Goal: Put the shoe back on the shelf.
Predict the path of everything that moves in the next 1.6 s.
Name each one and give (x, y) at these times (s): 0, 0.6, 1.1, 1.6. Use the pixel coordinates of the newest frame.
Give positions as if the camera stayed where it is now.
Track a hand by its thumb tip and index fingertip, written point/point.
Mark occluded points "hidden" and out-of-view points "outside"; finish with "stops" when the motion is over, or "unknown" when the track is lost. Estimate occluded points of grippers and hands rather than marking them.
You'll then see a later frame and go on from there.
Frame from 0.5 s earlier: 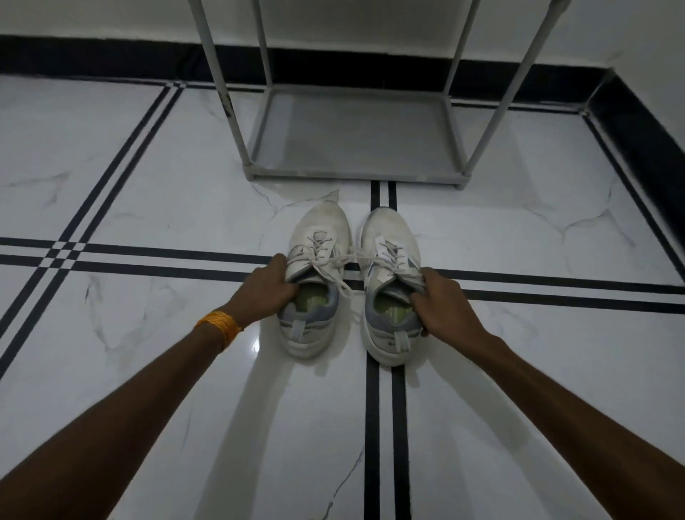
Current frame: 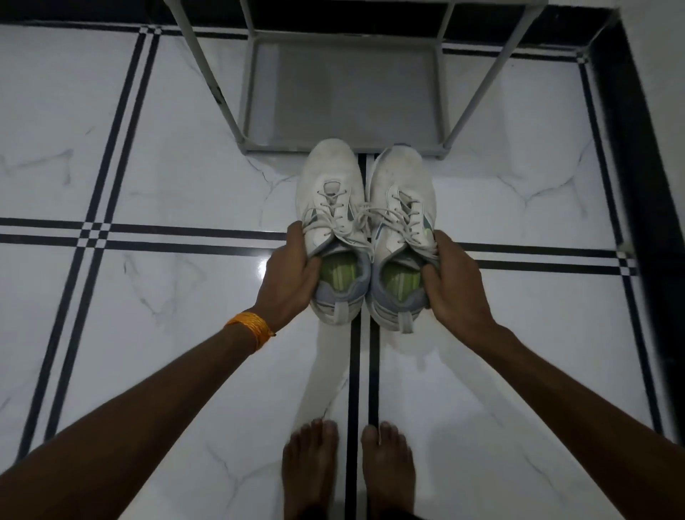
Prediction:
white sneaker with green insole: (335, 231) outside outside outside
white sneaker with green insole: (400, 238) outside outside outside
left hand: (320, 249)/(313, 226) outside outside outside
right hand: (429, 263)/(424, 242) outside outside outside

